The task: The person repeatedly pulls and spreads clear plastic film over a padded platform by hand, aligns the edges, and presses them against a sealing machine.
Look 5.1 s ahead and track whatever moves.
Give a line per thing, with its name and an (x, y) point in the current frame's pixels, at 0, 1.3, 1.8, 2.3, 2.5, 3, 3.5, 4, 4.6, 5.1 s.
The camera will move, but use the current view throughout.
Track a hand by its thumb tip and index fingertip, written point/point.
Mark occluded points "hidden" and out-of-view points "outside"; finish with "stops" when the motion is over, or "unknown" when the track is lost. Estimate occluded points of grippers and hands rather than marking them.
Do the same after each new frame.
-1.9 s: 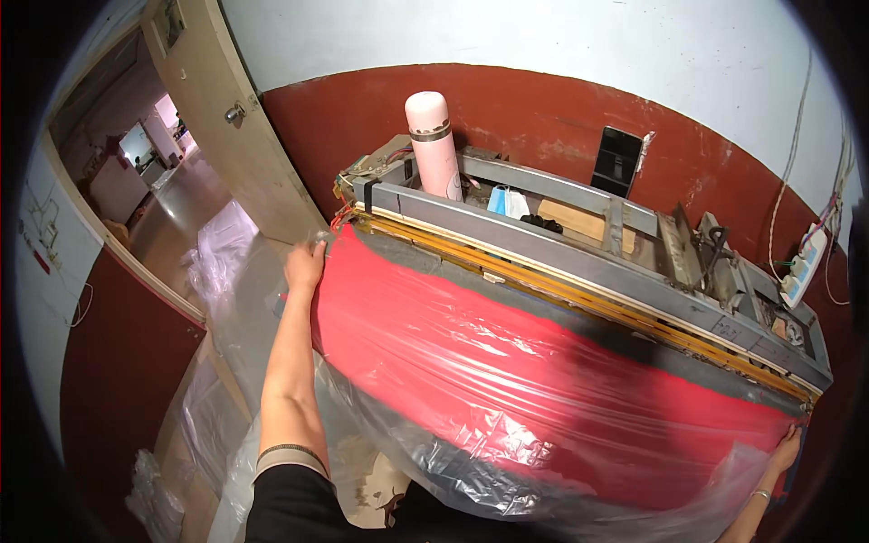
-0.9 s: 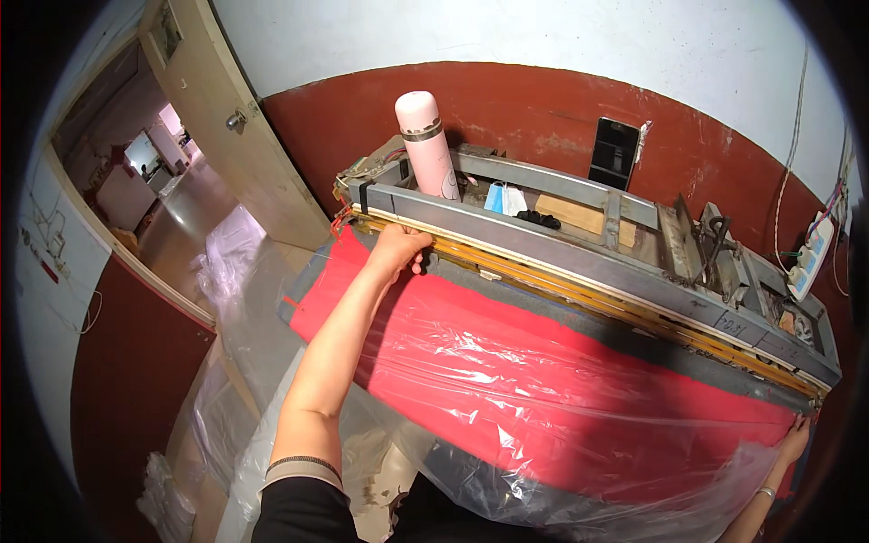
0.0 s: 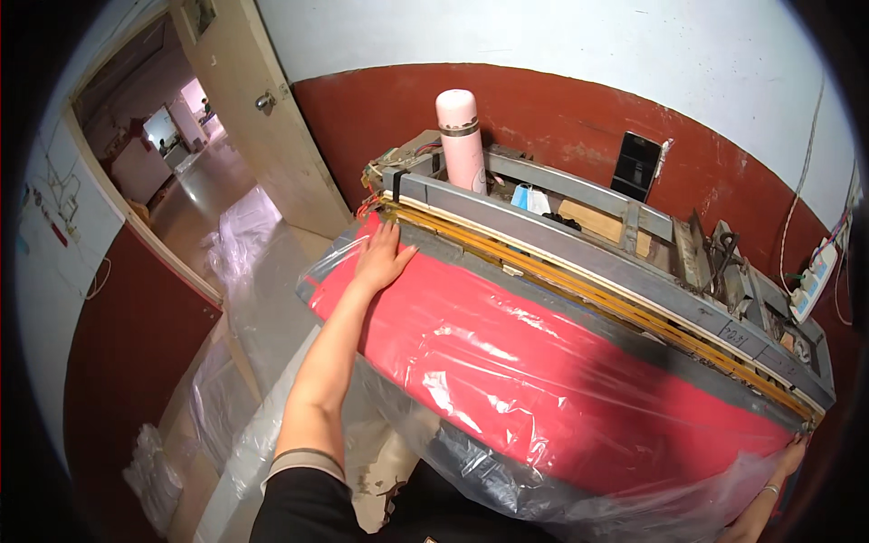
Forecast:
clear plastic film: (509, 407) (372, 403) (300, 497) (450, 477) (535, 444) (618, 504) (644, 496) (658, 502) (660, 501) (603, 500)
left hand: (413, 250)/(393, 225) (226, 385)/(227, 385) (260, 450)/(240, 439) (187, 336)/(189, 319) (294, 441)/(297, 427) (644, 408)/(666, 357) (705, 396)/(698, 390) (721, 416)/(724, 409) (613, 443)/(622, 445) (402, 450)/(406, 438)
right hand: (801, 434)/(804, 436) (642, 425)/(648, 378) (341, 510)/(333, 482) (811, 354)/(818, 352) (744, 446)/(746, 441) (687, 529)/(692, 523) (717, 486)/(725, 477) (739, 419)/(723, 427) (787, 458)/(787, 465) (790, 459)/(790, 462)

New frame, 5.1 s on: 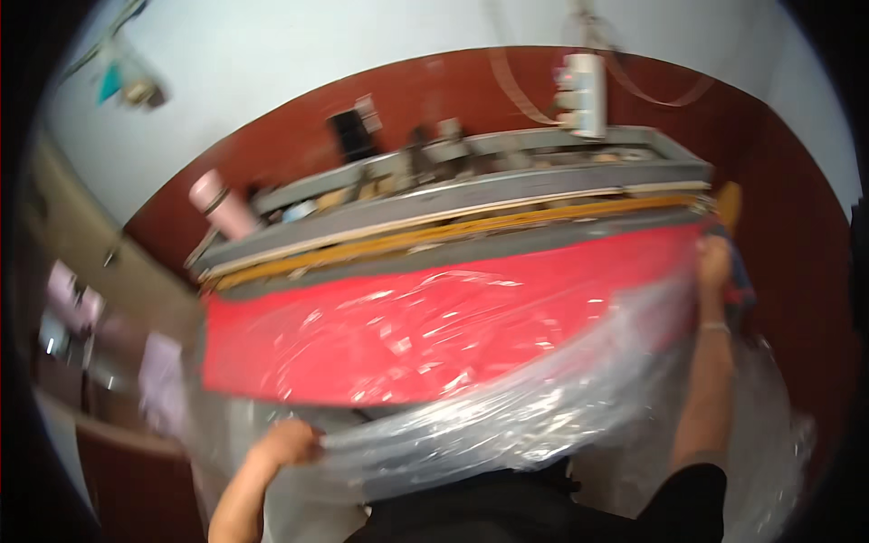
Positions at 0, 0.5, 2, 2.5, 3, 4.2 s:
clear plastic film: (496, 400) (429, 378) (428, 392) (459, 355) (459, 348) (448, 380)
left hand: (315, 458)/(315, 449) (213, 396)/(198, 371) (303, 321)/(297, 318) (245, 286)/(248, 289) (248, 278)/(247, 282) (305, 403)/(281, 377)
right hand: (700, 243)/(703, 244) (711, 236)/(716, 237) (738, 247)/(734, 245) (673, 207)/(672, 211) (669, 203)/(673, 205) (691, 252)/(701, 260)

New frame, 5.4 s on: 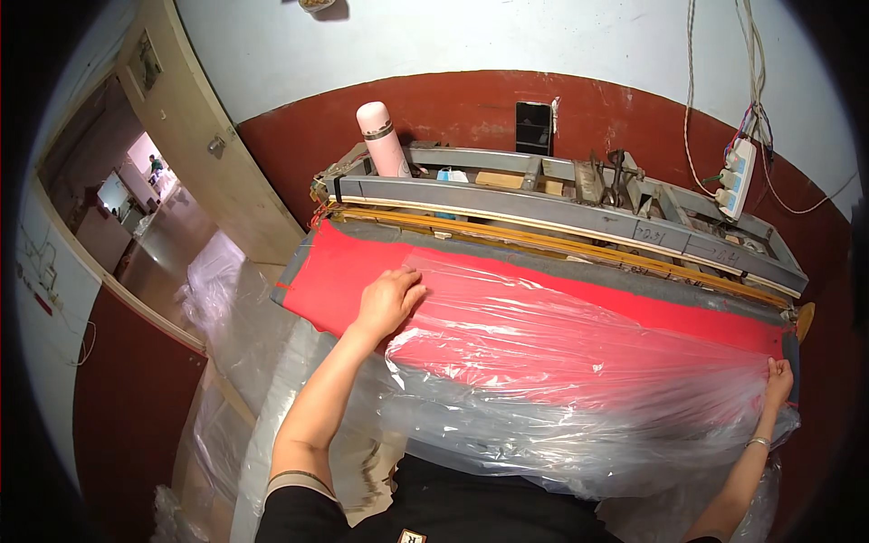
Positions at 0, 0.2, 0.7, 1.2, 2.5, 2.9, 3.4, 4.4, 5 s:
clear plastic film: (543, 387) (546, 385) (544, 384) (544, 384) (564, 364) (568, 368) (566, 386) (477, 365) (561, 383)
left hand: (426, 289)/(418, 272) (417, 261)/(407, 252) (445, 324)/(442, 284) (434, 313)/(432, 279) (369, 213)/(371, 220) (352, 216)/(351, 219) (318, 279)/(317, 278) (227, 356)/(224, 350) (530, 256)/(521, 258)
right hand: (775, 360)/(777, 373) (775, 361)/(777, 374) (775, 361)/(778, 374) (774, 361)/(777, 373) (756, 293)/(755, 299) (768, 305)/(769, 304) (811, 382)/(820, 387) (558, 226)/(565, 227) (585, 269)/(594, 257)

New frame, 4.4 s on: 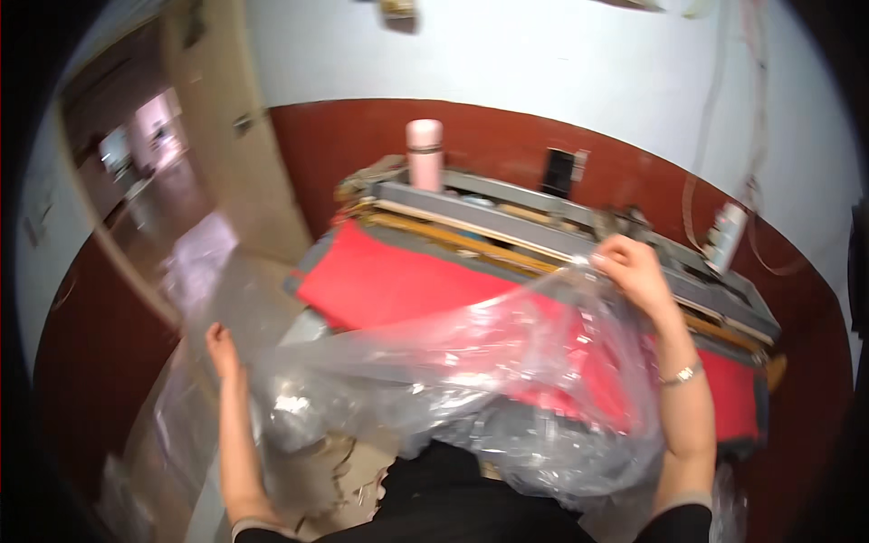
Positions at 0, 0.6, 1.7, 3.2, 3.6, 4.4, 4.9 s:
clear plastic film: (502, 373) (589, 388) (544, 389) (488, 395) (496, 396) (630, 440) (643, 451)
left hand: (223, 329)/(220, 323) (576, 280)/(568, 281) (515, 279)/(515, 277) (252, 186)/(255, 178) (372, 263)/(362, 240) (653, 500)/(673, 464) (636, 412)/(638, 428)
right hand: (597, 260)/(601, 262) (621, 295)/(628, 288) (538, 292)/(533, 279) (777, 433)/(770, 441) (766, 411)/(762, 420) (757, 397)/(755, 406) (757, 396)/(755, 405)

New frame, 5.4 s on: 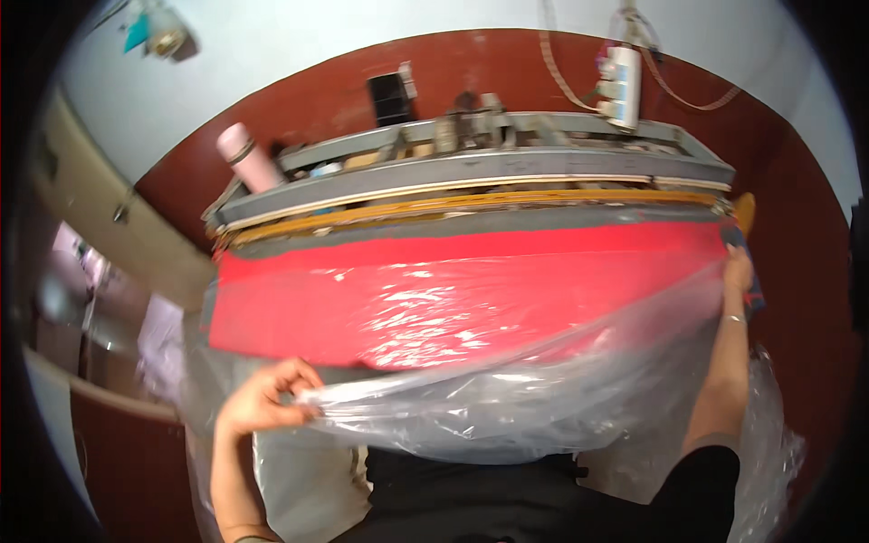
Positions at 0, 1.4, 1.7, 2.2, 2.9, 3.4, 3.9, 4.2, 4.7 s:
clear plastic film: (502, 380) (454, 359) (471, 345) (499, 313) (476, 313) (406, 338) (411, 371) (483, 361) (479, 360)
left hand: (317, 417)/(318, 391) (311, 285)/(303, 268) (312, 264)/(308, 267) (257, 238)/(261, 245) (249, 243)/(250, 242) (245, 296)/(243, 293) (251, 395)/(251, 382) (312, 440)/(318, 435) (190, 263)/(184, 260)
right hand: (732, 244)/(735, 253) (759, 257)/(751, 264) (778, 258)/(772, 261) (694, 196)/(693, 204) (702, 195)/(693, 202) (718, 184)/(728, 170) (328, 290)/(335, 287) (632, 224)/(636, 230) (774, 280)/(775, 287)

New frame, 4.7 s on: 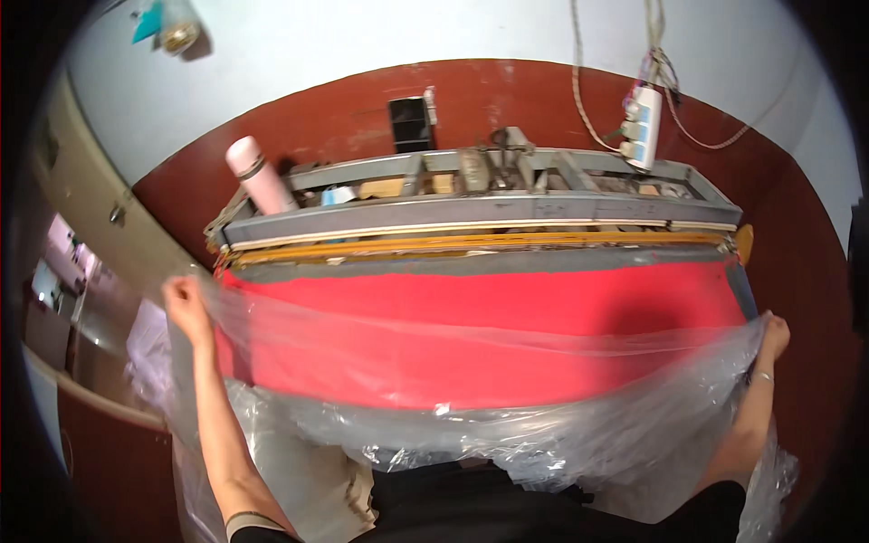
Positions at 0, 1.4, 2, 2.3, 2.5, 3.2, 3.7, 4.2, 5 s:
clear plastic film: (502, 400) (579, 408) (478, 408) (453, 377) (460, 381) (468, 386) (494, 377) (500, 341) (486, 360)
left hand: (189, 279)/(183, 276) (501, 475)/(502, 430) (132, 373)/(135, 364) (216, 335)/(221, 311) (244, 370)/(239, 343) (327, 313)/(319, 301) (271, 279)/(273, 280) (252, 258)/(254, 263) (247, 285)/(247, 285)
right hand: (771, 313)/(771, 319) (750, 301)/(754, 307) (748, 298)/(751, 302) (752, 301)/(755, 304) (749, 297)/(751, 301) (779, 313)/(775, 312) (776, 281)/(774, 280) (710, 237)/(712, 244) (739, 257)/(738, 257)

